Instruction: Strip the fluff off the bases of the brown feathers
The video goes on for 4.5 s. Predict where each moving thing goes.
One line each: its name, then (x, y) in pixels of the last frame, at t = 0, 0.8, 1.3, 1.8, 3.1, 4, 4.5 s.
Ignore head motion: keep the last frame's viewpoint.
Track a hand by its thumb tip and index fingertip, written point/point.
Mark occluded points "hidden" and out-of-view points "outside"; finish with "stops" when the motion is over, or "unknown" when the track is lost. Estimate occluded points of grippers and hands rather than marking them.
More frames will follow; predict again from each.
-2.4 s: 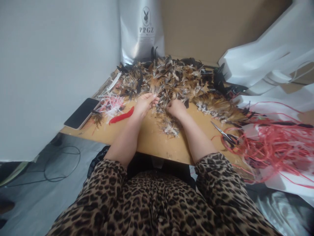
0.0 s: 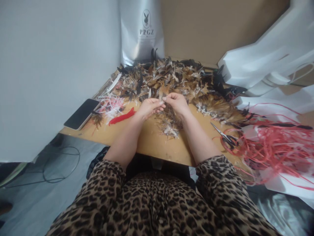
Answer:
bunch of brown feathers: (162, 94) (154, 88) (153, 88) (152, 88) (160, 91) (160, 92) (154, 88)
single brown feather: hidden hidden hidden (163, 106) (163, 95) hidden hidden
left hand: (164, 102)/(164, 104) (159, 96)/(158, 99) (156, 95)/(156, 98) (156, 96)/(156, 98) (163, 101)/(162, 102) (162, 101)/(161, 103) (158, 96)/(157, 99)
right hand: (162, 98)/(166, 100) (168, 101)/(169, 102) (165, 110)/(165, 111) (165, 109)/(164, 109) (162, 96)/(164, 100) (161, 98)/(163, 99) (164, 109)/(162, 109)

